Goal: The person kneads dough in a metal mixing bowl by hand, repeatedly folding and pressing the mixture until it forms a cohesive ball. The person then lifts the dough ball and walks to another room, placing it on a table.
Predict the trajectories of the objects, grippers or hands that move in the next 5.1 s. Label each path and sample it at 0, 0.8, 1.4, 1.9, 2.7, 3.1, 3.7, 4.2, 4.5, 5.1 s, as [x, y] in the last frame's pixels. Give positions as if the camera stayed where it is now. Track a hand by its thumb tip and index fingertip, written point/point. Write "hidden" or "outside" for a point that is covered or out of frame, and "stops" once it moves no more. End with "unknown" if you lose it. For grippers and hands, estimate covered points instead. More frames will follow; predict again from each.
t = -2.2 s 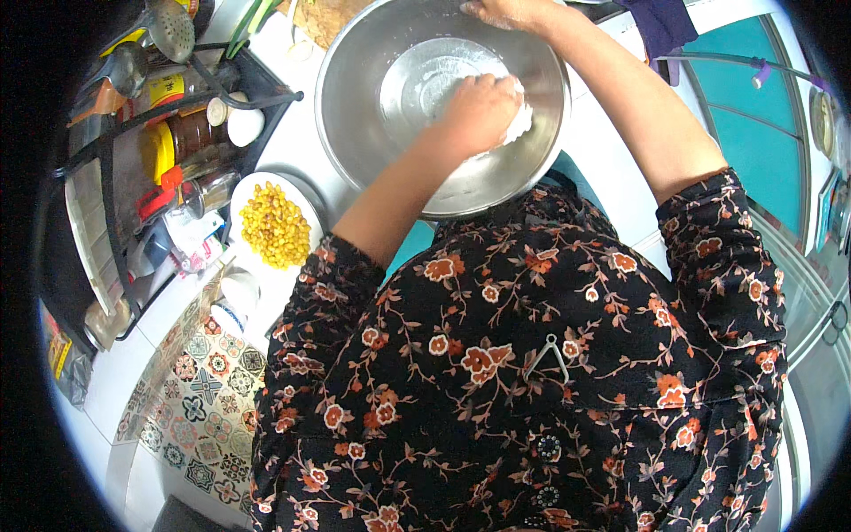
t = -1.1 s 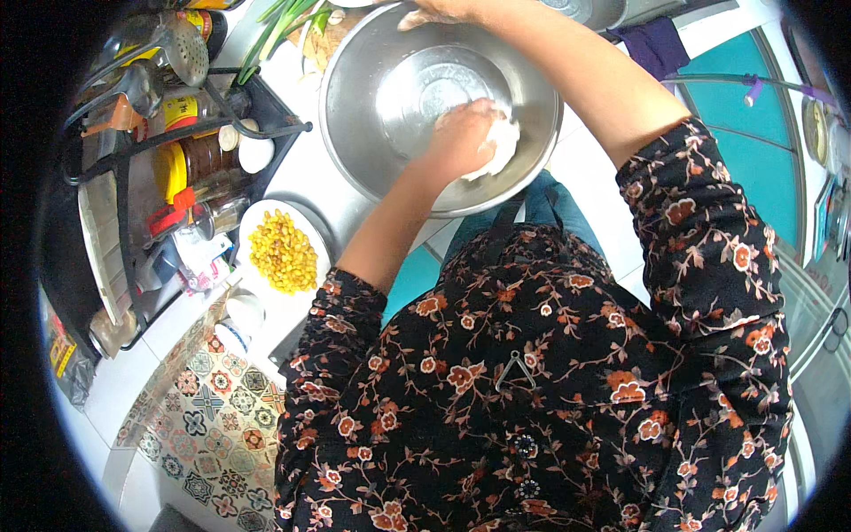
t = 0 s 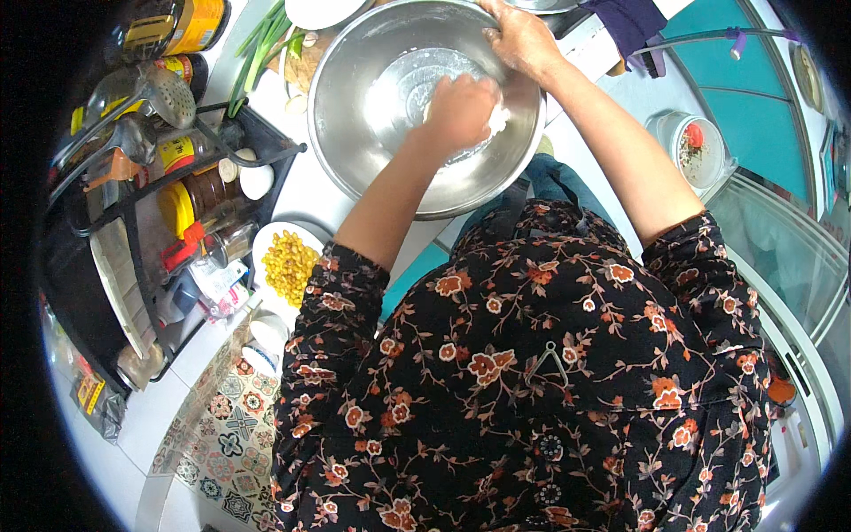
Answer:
white dough ball: [481, 117] [475, 142] [472, 145] [474, 140] [466, 132] [477, 127] [456, 158] [458, 155] [425, 172] [417, 157]
left hand: [478, 121]/[488, 98] [467, 143]/[484, 122] [467, 151]/[478, 126] [465, 145]/[483, 117] [462, 130]/[476, 103] [470, 134]/[490, 105] [446, 155]/[472, 129] [447, 154]/[477, 129] [423, 176]/[447, 162] [416, 163]/[433, 144]

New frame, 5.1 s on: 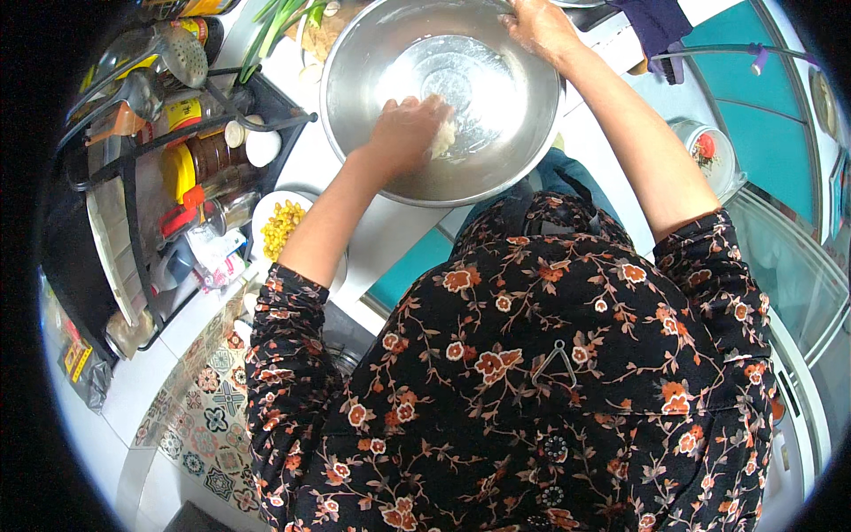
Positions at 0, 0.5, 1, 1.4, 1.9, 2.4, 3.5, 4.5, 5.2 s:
large steel mixing bowl: [443, 93] [443, 91] [474, 100] [454, 84] [451, 88] [450, 88] [444, 91] [441, 90] [439, 103]
white dough ball: [431, 134] [444, 138] [486, 139] [485, 138] [486, 134] [480, 118] [489, 132] [469, 126] [464, 120]
left hand: [430, 141]/[448, 122] [441, 137]/[465, 116] [492, 139]/[498, 103] [482, 140]/[492, 109] [484, 127]/[483, 90] [489, 115]/[490, 82] [482, 141]/[507, 120] [485, 119]/[472, 108] [516, 96]/[506, 98]
right hand: [503, 17]/[505, 8] [499, 14]/outside [550, 37]/[549, 7] [519, 11]/[516, 3] [515, 13]/outside [514, 13]/outside [509, 19]/outside [509, 18]/[501, 10] [500, 23]/[487, 5]

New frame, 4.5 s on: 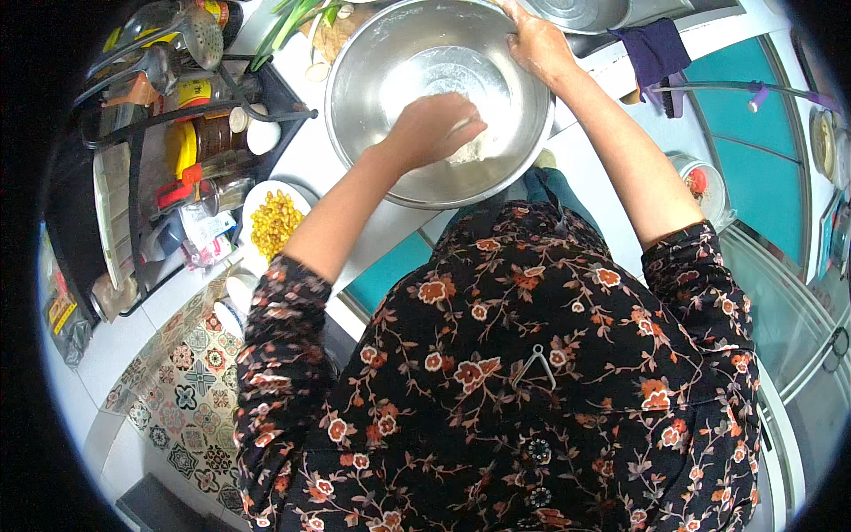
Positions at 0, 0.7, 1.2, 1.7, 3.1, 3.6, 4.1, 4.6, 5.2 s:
large steel mixing bowl: [440, 102] [436, 115] [427, 106] stops
white dough ball: [461, 140] [459, 134] [445, 119] [419, 105] [419, 105] [420, 131] [401, 136] [365, 148] [365, 148]
left hand: [477, 134]/[466, 123] [511, 115]/[501, 116] [449, 105]/[432, 72] [466, 142]/[483, 129] [451, 135]/[464, 125] [402, 73]/[448, 88] [343, 97]/[411, 40] [492, 119]/[455, 71] [458, 120]/[440, 78]
right hand: [512, 38]/[506, 30] [503, 42]/[492, 24] [468, 11]/outside [498, 47]/[491, 11] [495, 45]/[489, 17] [502, 46]/[495, 16] [416, 86]/[414, 74] [459, 67]/[439, 93] [433, 95]/[429, 99]

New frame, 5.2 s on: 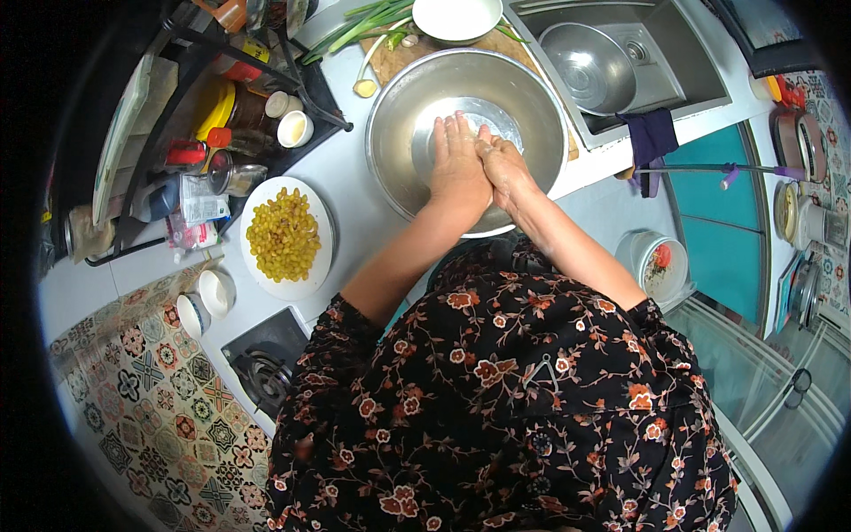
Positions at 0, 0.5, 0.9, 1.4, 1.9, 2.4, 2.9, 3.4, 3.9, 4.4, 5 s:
left hand: [489, 164]/[484, 124] [474, 136]/[492, 129] [429, 127]/[476, 116] [442, 121]/[482, 111] [443, 116]/[484, 118] [509, 129]/[475, 102] [484, 111]/[461, 93] [488, 132]/[483, 101] [442, 113]/[492, 106] [417, 128]/[471, 112] [429, 118]/[465, 88]
right hand: [475, 137]/[466, 140] [494, 105]/[476, 114] [449, 131]/[460, 110] [452, 101]/[444, 111] [455, 112]/[459, 103] [477, 88]/[451, 100] [481, 96]/[459, 126] [504, 95]/[466, 102] [428, 152]/[443, 113] [482, 106]/[463, 112] [477, 127]/[459, 130]

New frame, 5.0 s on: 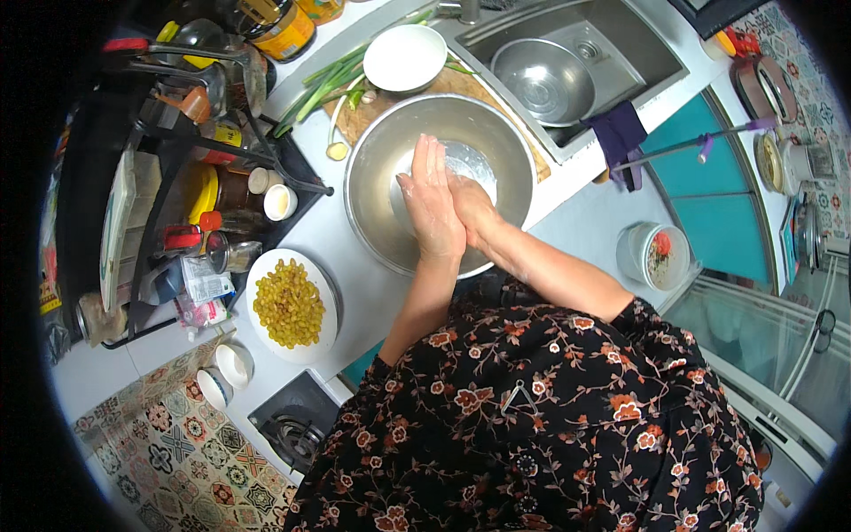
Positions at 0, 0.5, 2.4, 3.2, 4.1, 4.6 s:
left hand: [393, 178]/[423, 139] [386, 176]/[408, 139] [381, 201]/[421, 163] [387, 199]/[429, 169] [404, 201]/[442, 163] [407, 207]/[399, 156]
right hand: [444, 171]/[429, 177] [433, 169]/[421, 173] [452, 159]/[436, 177] [458, 159]/[444, 174] [448, 167]/[433, 171] [429, 191]/[432, 174]

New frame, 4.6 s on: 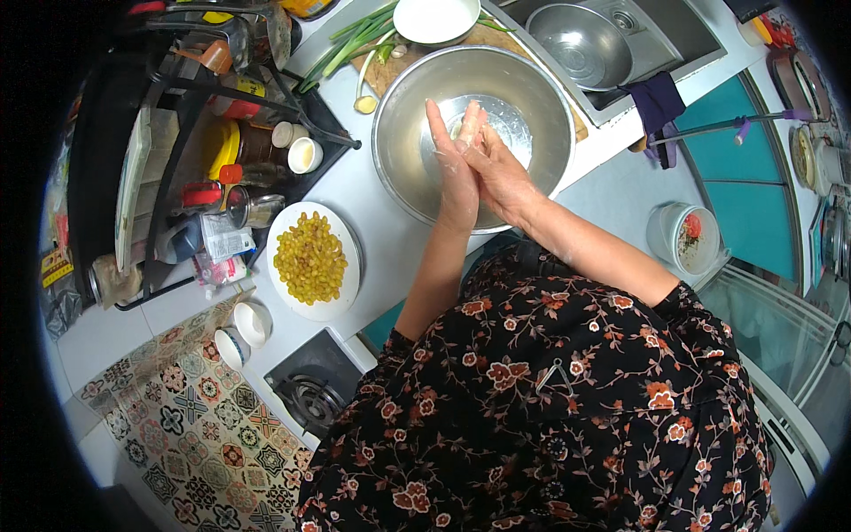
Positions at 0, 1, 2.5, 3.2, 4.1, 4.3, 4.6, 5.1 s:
white dough ball: [459, 138] [459, 138] [459, 138] [459, 138] [459, 138] [459, 138] [496, 135] [498, 109]
left hand: [438, 147]/[430, 102] [514, 181]/[504, 140] [465, 125]/[492, 118] [467, 110]/[467, 105] [442, 134]/[442, 126] [466, 134]/[451, 117] [508, 132]/[495, 114] [519, 116]/[509, 114]
right hand: [462, 138]/[465, 124] [487, 118]/[474, 132] [431, 164]/[422, 157] [473, 105]/[452, 109] [526, 91]/[515, 62] [535, 96]/[513, 70] [541, 98]/[518, 76] [529, 93]/[517, 71]

